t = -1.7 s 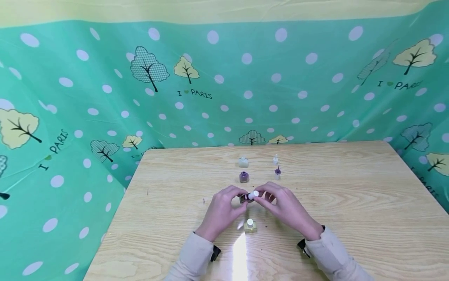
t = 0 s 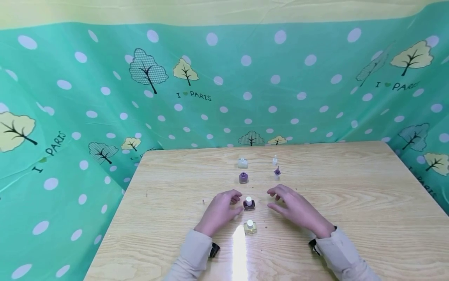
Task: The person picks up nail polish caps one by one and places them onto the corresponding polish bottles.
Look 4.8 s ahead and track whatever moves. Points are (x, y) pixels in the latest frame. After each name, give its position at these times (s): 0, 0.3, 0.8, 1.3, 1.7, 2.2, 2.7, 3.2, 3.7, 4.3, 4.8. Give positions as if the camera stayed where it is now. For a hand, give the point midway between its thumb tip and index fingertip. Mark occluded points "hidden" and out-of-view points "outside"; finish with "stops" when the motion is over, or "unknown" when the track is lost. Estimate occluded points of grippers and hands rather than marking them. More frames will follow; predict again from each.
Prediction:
purple nail polish bottle: (243, 178) (243, 178) (243, 178) (243, 178) (243, 178) (243, 178) (245, 179) (242, 178) (239, 179) (236, 182) (237, 184)
white cap with purple brush: (277, 173) (277, 173) (277, 173) (277, 173) (277, 173) (277, 173) (278, 175) (279, 173) (277, 176) (274, 180) (271, 182)
left hand: (240, 203) (235, 196) (233, 189) (237, 182) (239, 180) (241, 181) (242, 184) (240, 184) (236, 184) (233, 185) (234, 187)
right hand: (266, 200) (271, 195) (278, 184) (279, 178) (275, 178) (273, 178) (274, 180) (274, 179) (273, 183) (271, 186) (267, 185)

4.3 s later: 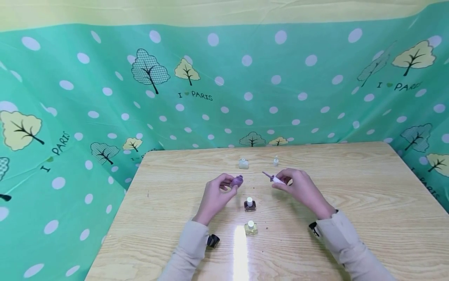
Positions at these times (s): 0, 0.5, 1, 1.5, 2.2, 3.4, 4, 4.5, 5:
purple nail polish bottle: (237, 182) (238, 184) (241, 186) (243, 187) (244, 187) stops
white cap with purple brush: (276, 180) (272, 182) (269, 184) (268, 185) (265, 185) (262, 189) (257, 190) stops
left hand: (234, 185) (236, 187) (237, 190) (238, 190) (239, 191) (246, 194) (245, 194) stops
right hand: (273, 186) (268, 185) (264, 188) (263, 189) (260, 190) (256, 193) (256, 194) (260, 192) (262, 193)

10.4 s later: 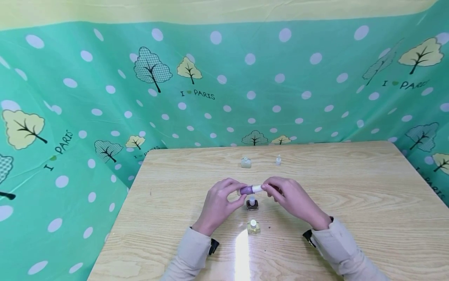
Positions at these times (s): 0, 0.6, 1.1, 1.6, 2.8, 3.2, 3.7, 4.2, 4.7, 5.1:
white cap with purple brush: (257, 188) (257, 184) (258, 182) (255, 179) (249, 179) stops
left hand: (244, 193) (247, 189) (247, 186) (246, 185) (246, 188) (246, 187) (245, 187) (240, 178) (239, 171) (238, 168)
right hand: (262, 191) (260, 188) (260, 184) (262, 183) (267, 185) (267, 186) (268, 186) (272, 178) (277, 170) (280, 168)

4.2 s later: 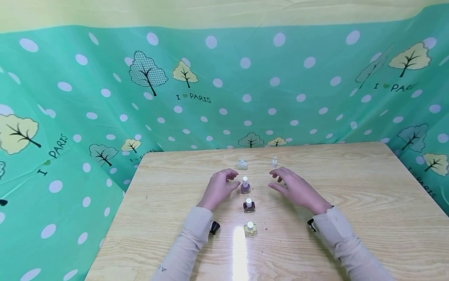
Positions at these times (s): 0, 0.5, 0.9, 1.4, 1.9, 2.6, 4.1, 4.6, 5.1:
clear whitish nail polish bottle: (243, 165) (243, 165) (243, 165) (243, 165) (244, 166) (240, 165) (235, 171) (237, 177) (237, 179)
white cap with pale brush: (275, 162) (275, 162) (275, 162) (275, 162) (274, 162) (275, 160) (268, 167) (264, 173) (261, 175)
left hand: (236, 180) (235, 173) (234, 170) (235, 165) (239, 167) (236, 167) (233, 172) (235, 178) (237, 180)
right hand: (268, 180) (273, 172) (276, 169) (275, 167) (271, 167) (272, 165) (265, 171) (260, 176) (258, 178)

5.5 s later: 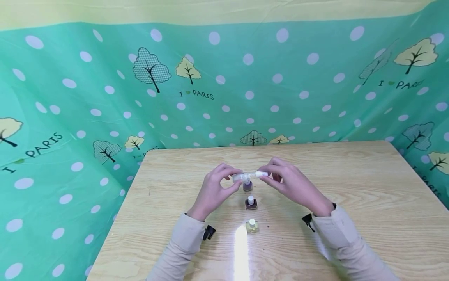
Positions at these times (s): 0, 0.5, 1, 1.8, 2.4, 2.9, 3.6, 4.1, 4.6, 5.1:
clear whitish nail polish bottle: (240, 177) (242, 179) (243, 179) (244, 180) stops
white cap with pale brush: (262, 173) (262, 175) (263, 176) (257, 179) (255, 182) stops
left hand: (240, 179) (241, 181) (242, 181) (245, 182) (248, 185) stops
right hand: (258, 177) (258, 179) (259, 179) (254, 184) stops

